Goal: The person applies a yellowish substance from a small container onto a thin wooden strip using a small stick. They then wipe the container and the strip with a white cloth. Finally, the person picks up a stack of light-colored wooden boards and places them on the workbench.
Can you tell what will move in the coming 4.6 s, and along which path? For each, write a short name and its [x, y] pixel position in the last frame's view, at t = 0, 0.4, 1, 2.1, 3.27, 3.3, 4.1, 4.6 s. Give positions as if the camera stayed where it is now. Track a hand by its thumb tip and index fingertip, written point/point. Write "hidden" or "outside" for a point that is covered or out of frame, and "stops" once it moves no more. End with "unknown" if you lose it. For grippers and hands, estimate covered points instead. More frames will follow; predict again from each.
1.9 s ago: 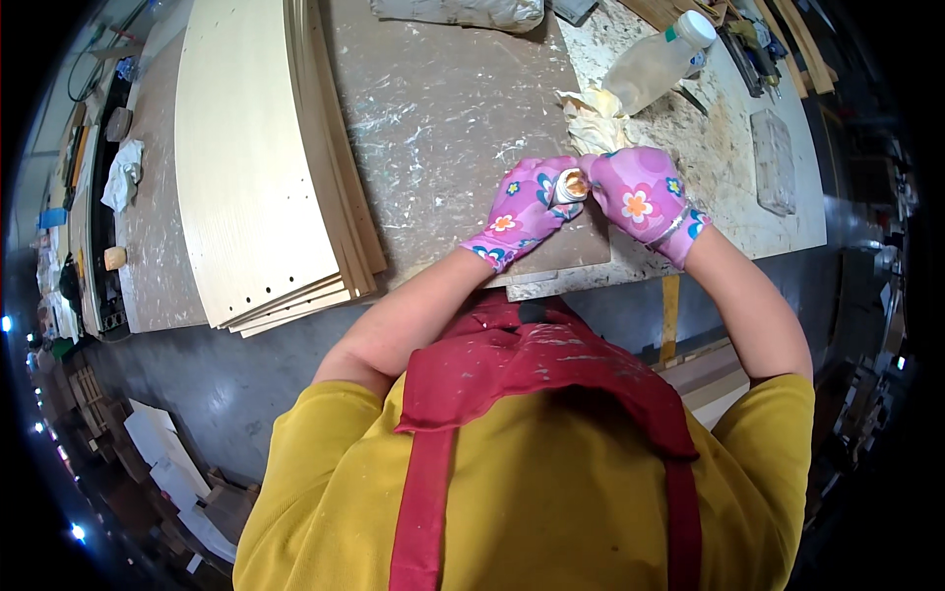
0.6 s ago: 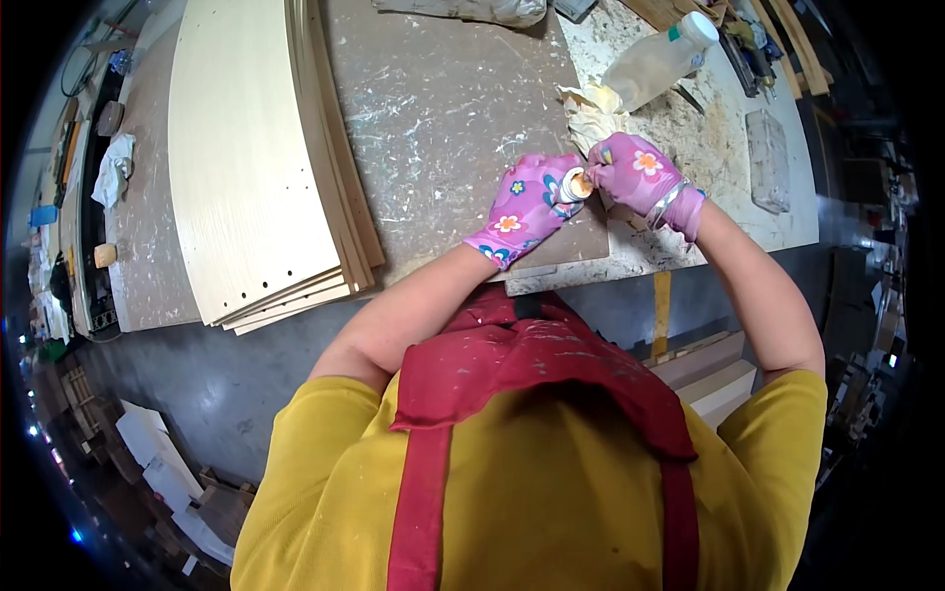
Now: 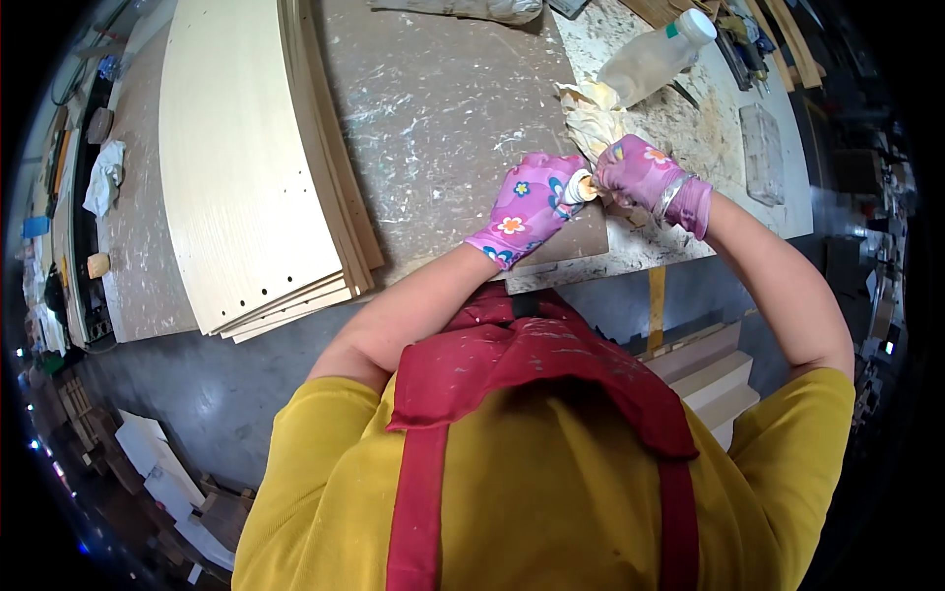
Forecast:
right hand: [597, 180]/[604, 186] [603, 180]/[610, 179] [599, 166]/[605, 164] [603, 171]/[604, 171] [600, 191]/[601, 185] [597, 194]/[599, 188] [602, 191]/[601, 181] [612, 198]/[613, 189]

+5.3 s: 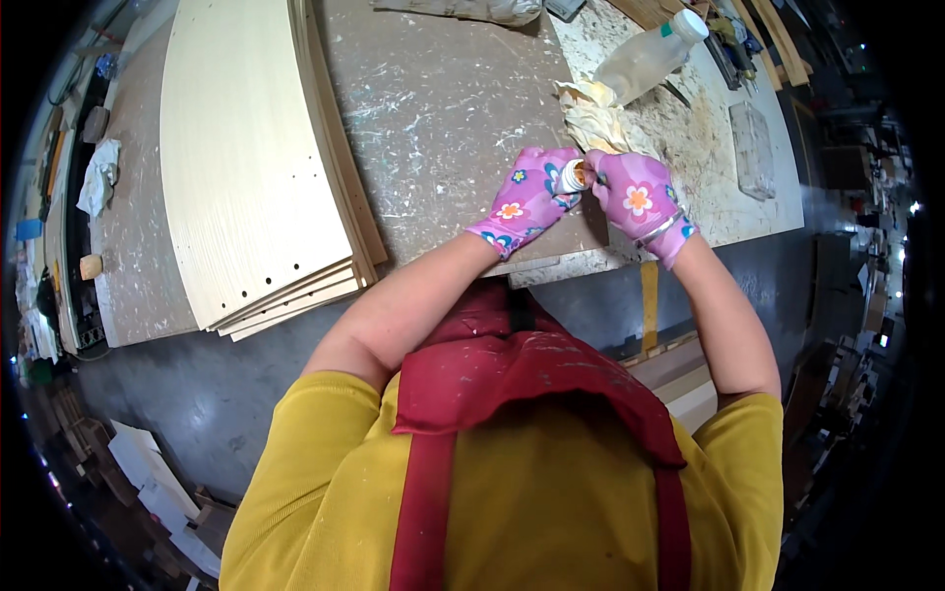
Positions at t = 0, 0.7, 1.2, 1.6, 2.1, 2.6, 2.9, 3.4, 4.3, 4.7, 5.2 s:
small white bottle of yellowish paste: [576, 176] [566, 180] [563, 183] [560, 180] [561, 180] [557, 177] [555, 176] [553, 176] [556, 181] stops
left hand: [586, 197]/[584, 162] [581, 201]/[579, 160] [566, 202]/[574, 174] [564, 207]/[573, 180] [566, 207]/[569, 152] [570, 203]/[558, 156] [559, 200]/[557, 155] [563, 202]/[566, 177] [563, 201]/[563, 170] [565, 204]/[566, 167] [568, 201]/[569, 164]

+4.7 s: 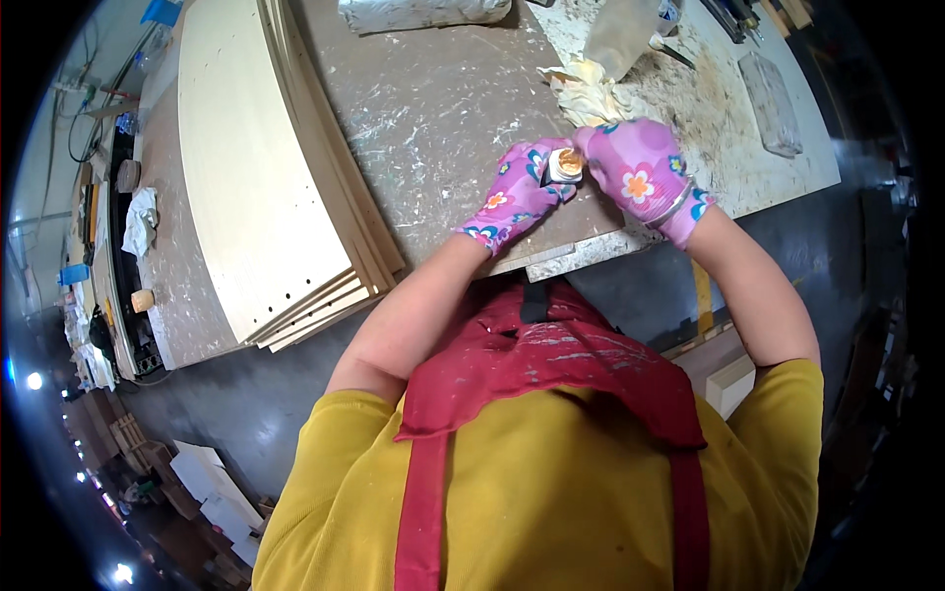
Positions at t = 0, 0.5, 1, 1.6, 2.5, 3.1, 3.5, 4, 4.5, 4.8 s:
right hand: [585, 154]/[585, 150] [583, 160]/[581, 151] [593, 168]/[590, 163] [601, 164]/[601, 158] [605, 161]/[600, 154] [597, 166]/[596, 161] [600, 167]/[595, 160] [597, 179]/[587, 171] [612, 168]/[603, 156] [615, 171]/[604, 164]

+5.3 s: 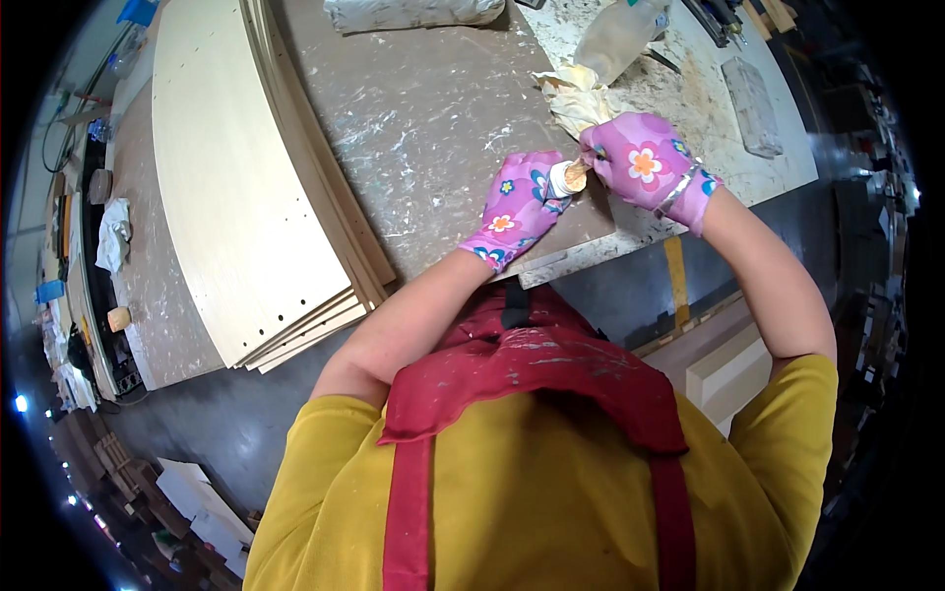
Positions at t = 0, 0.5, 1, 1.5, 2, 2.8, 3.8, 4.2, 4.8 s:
narrow paste-coated spatula knife: [583, 165] [584, 169] [585, 177] [580, 191] [594, 188] stops
right hand: [588, 157]/[595, 151] [597, 156]/[602, 149] [599, 157]/[609, 156] [617, 211]/[591, 186] [618, 194]/[617, 188] [619, 202]/[614, 188] [634, 189]/[625, 199] [609, 190]/[609, 190] [616, 190]/[614, 191]

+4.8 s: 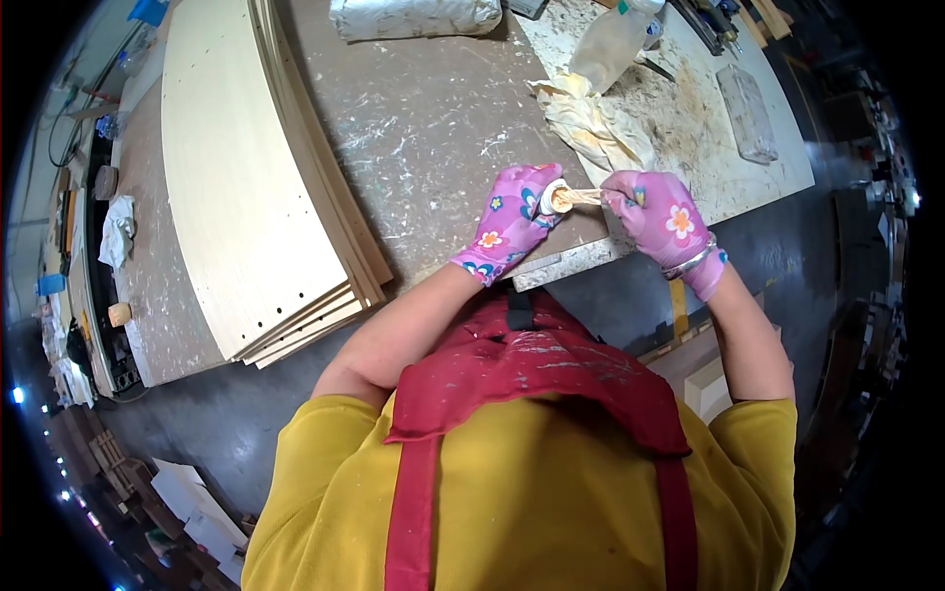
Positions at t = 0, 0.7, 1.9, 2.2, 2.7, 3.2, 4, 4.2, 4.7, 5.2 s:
small white bottle of yellowish paste: [555, 198] [663, 161] [669, 149] [669, 149] [669, 149] hidden hidden hidden hidden hidden
narrow paste-coated spatula knife: [591, 197] [738, 225] [395, 249] [211, 383] [185, 340] [171, 300] [154, 273] [150, 277] [120, 299] [115, 315]
flat yellow rectangular scraper: hidden hidden hidden hidden [106, 242] [106, 242] [91, 237] [87, 236] [78, 328] [97, 348]
left hand: [563, 212]/[559, 169] [672, 188]/[671, 142] [394, 361]/[406, 342] [263, 418]/[277, 410] [163, 394]/[161, 384] [85, 267]/[86, 261] [124, 228]/[119, 210] [98, 236]/[89, 222] [79, 337]/[79, 324] [105, 355]/[100, 349]
right hand: [608, 194]/[607, 195] [746, 244]/[739, 234] [447, 256]/[424, 242] [222, 376]/[224, 379] [194, 334]/[196, 342] [179, 308]/[178, 306] [160, 280]/[161, 281] [156, 284]/[157, 283] [117, 297]/[126, 288] [119, 315]/[114, 309]

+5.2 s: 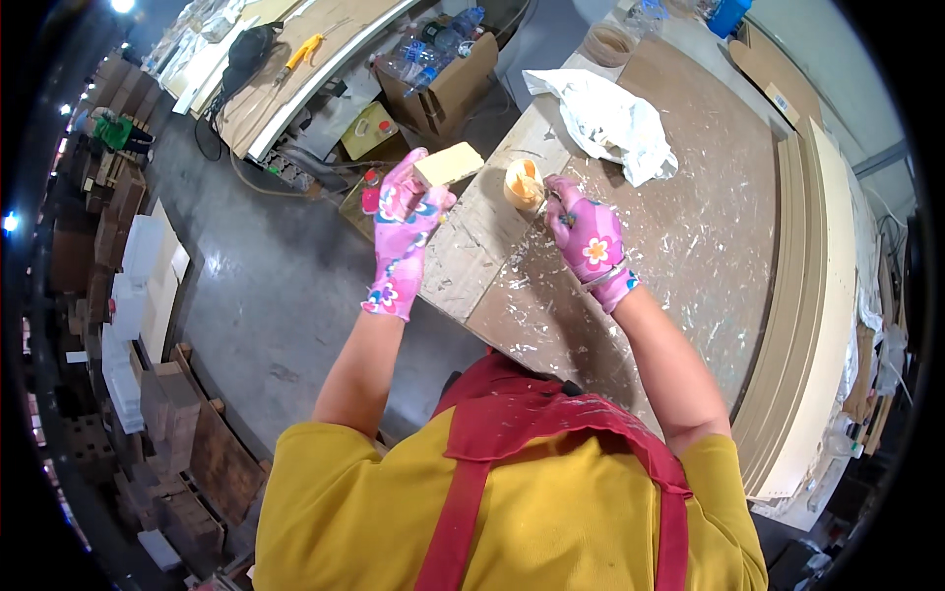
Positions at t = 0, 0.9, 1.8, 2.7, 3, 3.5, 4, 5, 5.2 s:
narrow paste-coated spatula knife: [537, 189] [546, 204] [518, 174] [497, 152] [497, 155] [502, 172] stops
flat yellow rectangular scraper: [449, 164] [584, 208] [600, 236] [523, 168] [545, 187] [543, 191] stops
left hand: [440, 187]/[418, 155] [563, 234]/[550, 203] [506, 169]/[508, 161] [475, 123]/[473, 138] [471, 130]/[473, 142] [462, 174]/[464, 177] [472, 189]/[475, 191] stops
right hand: [552, 206]/[549, 184] [588, 231]/[573, 223] [600, 250]/[593, 234] [538, 190]/[542, 156] [560, 188]/[548, 189] [568, 199]/[542, 195] stops

